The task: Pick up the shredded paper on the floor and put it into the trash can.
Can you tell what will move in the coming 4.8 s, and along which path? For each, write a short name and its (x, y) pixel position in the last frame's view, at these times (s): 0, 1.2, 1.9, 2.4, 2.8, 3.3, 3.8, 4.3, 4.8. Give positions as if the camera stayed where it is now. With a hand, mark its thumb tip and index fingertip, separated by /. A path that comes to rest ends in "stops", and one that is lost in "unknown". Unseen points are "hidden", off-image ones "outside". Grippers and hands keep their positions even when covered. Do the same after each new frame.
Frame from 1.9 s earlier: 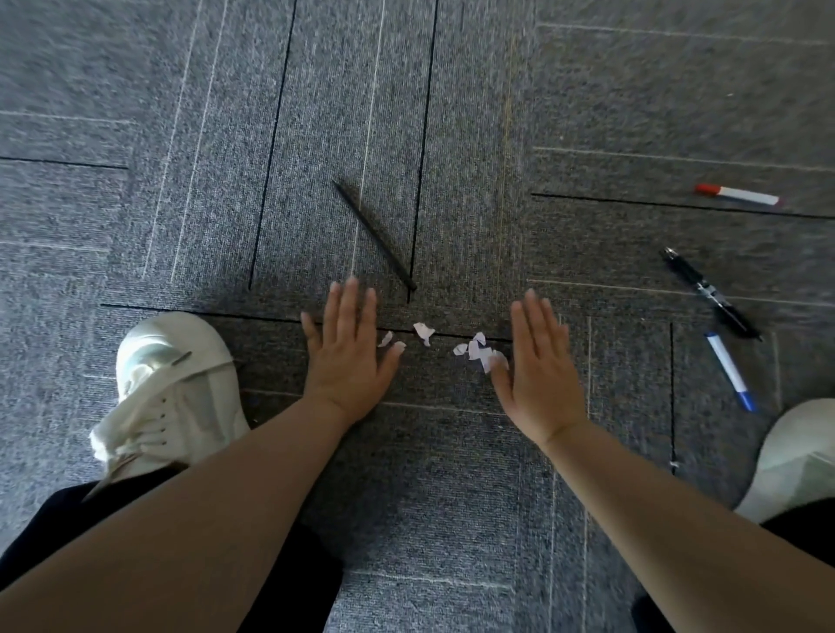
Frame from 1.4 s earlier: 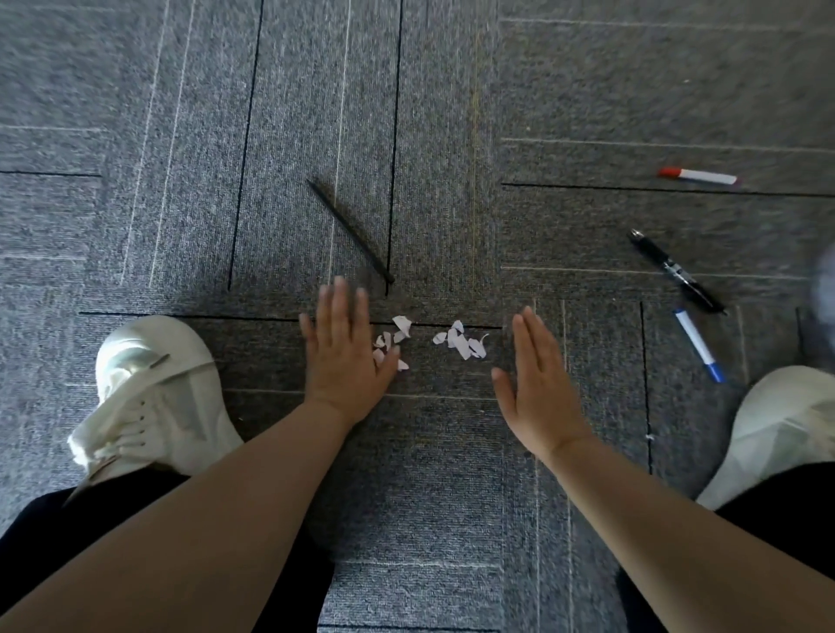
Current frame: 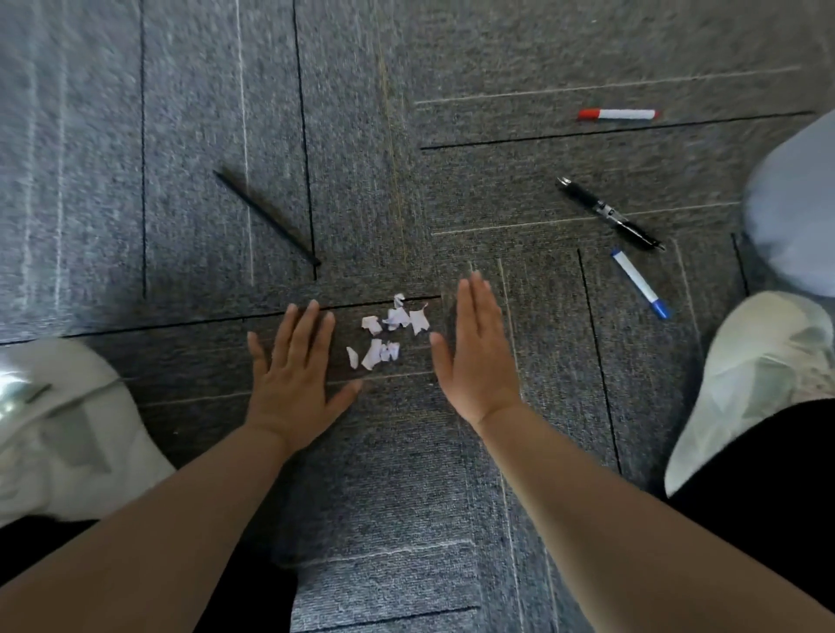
white shredded paper scraps: (390, 333) (387, 339) (384, 337) (386, 334) (655, 210) outside (407, 335) stops
left hand: (366, 374)/(328, 311) (377, 349)/(371, 309) (356, 349)/(338, 350) (336, 339)/(310, 354) (548, 186)/(487, 217) unknown
right hand: (432, 329)/(464, 277) (391, 362)/(402, 333) (378, 357)/(385, 308) (443, 356)/(444, 343) (680, 191)/(681, 222) outside outside outside (492, 342)/(517, 289)

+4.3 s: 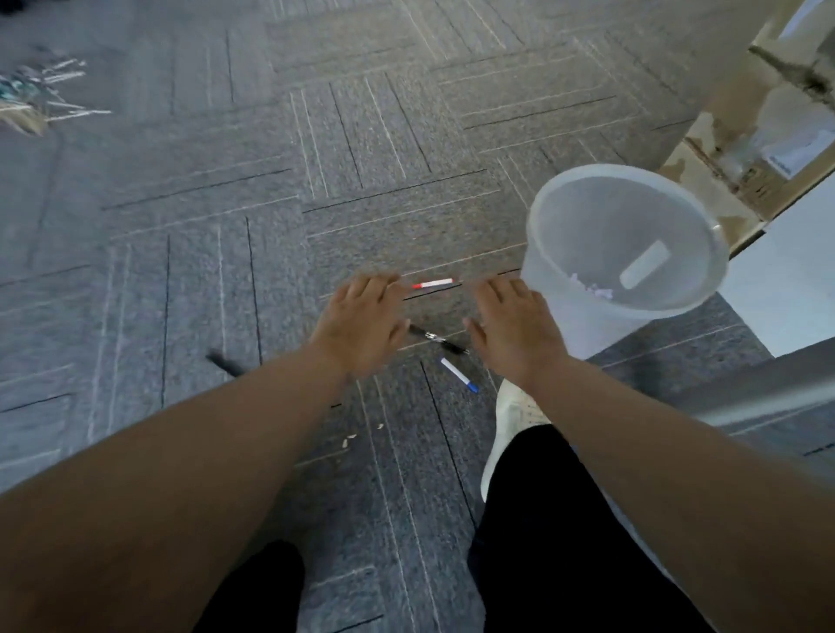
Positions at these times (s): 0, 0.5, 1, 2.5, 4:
white shredded paper scraps: (350, 440) (350, 440) (330, 435) (321, 454) (302, 454)
left hand: (406, 318)/(404, 279) (283, 439)/(271, 405) (284, 471)/(264, 434) (270, 472)/(267, 451) (281, 454)/(274, 438)
right hand: (471, 323)/(475, 294) (364, 425)/(377, 392) (303, 462)/(318, 422) (318, 456)/(334, 425) (303, 448)/(302, 442)

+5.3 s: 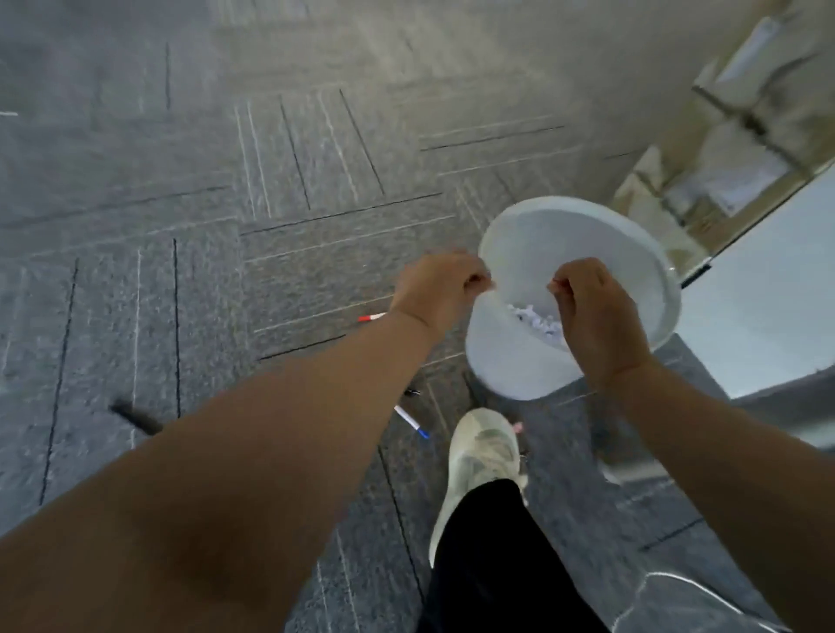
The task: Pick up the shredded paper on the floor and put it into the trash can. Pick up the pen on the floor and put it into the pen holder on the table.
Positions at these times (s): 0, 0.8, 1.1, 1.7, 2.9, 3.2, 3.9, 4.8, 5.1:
left hand: (488, 280)/(482, 280) (307, 365)/(310, 321) (180, 446)/(184, 412) (216, 484)/(213, 472) (515, 307)/(529, 255) (527, 299)/(535, 262) (519, 284)/(527, 250) (235, 423)/(234, 390) (227, 439)/(209, 406)
right hand: (554, 277)/(562, 288) (401, 360)/(400, 324) (297, 423)/(294, 391) (310, 444)/(309, 412) (597, 341)/(609, 285) (587, 326)/(602, 277) (582, 341)/(593, 290) (354, 405)/(357, 364) (386, 416)/(386, 385)

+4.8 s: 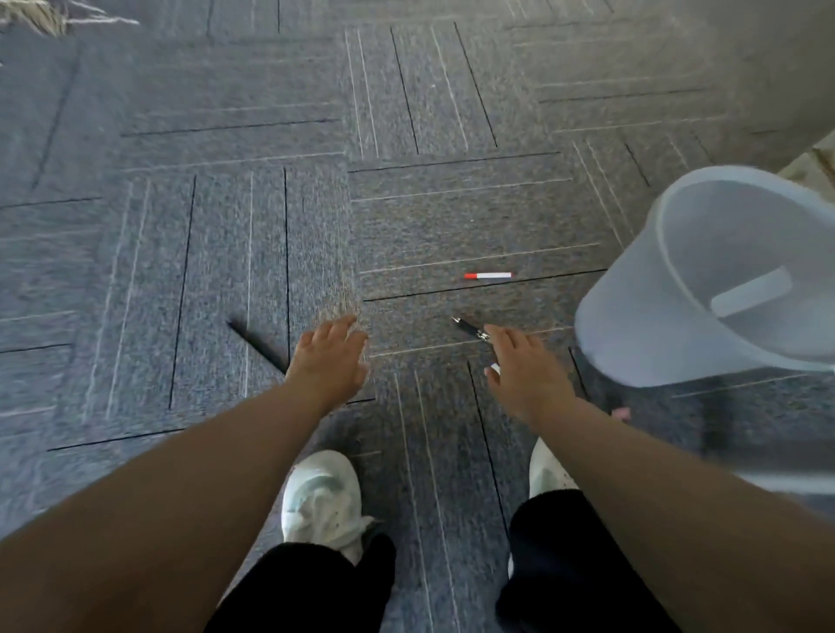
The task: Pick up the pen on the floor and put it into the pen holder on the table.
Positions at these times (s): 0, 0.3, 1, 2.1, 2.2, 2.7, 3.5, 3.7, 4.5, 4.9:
thin black pencil: (260, 347) (260, 347) (352, 352) (496, 259) (503, 266) (498, 319) (512, 359) (518, 364) (716, 263) outside
black click pen: (474, 330) (474, 330) (474, 330) (518, 323) (520, 330) (523, 358) (562, 386) (564, 386) (656, 400) (763, 411)
white marker with red cap: (488, 275) (488, 275) (488, 275) (503, 276) (503, 282) (482, 332) (487, 366) (491, 370) (636, 285) (757, 261)
left hand: (366, 358)/(364, 326) (337, 371)/(321, 337) (340, 373)/(338, 359) (496, 279)/(493, 264) (495, 279)/(489, 270) (461, 344)/(468, 335) (491, 378)/(478, 363) (492, 379)/(486, 376) (643, 282)/(630, 290) (739, 265)/(748, 240)
right hand: (487, 362)/(491, 321) (492, 377)/(493, 346) (489, 364)/(490, 348) (524, 322)/(529, 309) (527, 330)/(532, 320) (531, 363)/(532, 351) (574, 395)/(578, 387) (573, 395)/(577, 384) (677, 410)/(680, 402) (796, 425)/(796, 422)

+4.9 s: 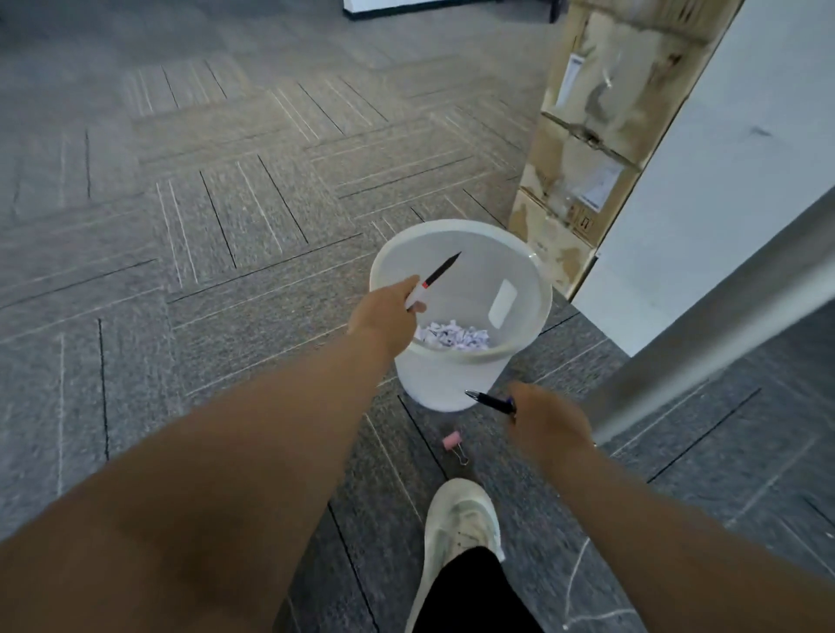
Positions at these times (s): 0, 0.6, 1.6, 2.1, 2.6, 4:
thin black pencil: (434, 275) (371, 406) outside hidden hidden hidden
black click pen: (494, 402) (445, 435) (546, 365) hidden hidden hidden
white marker with red cap: (415, 295) (356, 432) hidden hidden hidden hidden
left hand: (408, 301)/(418, 279) (364, 422)/(355, 438) outside unknown
right hand: (508, 405)/(511, 402) (450, 441)/(452, 420) (546, 398)/(589, 380) unknown

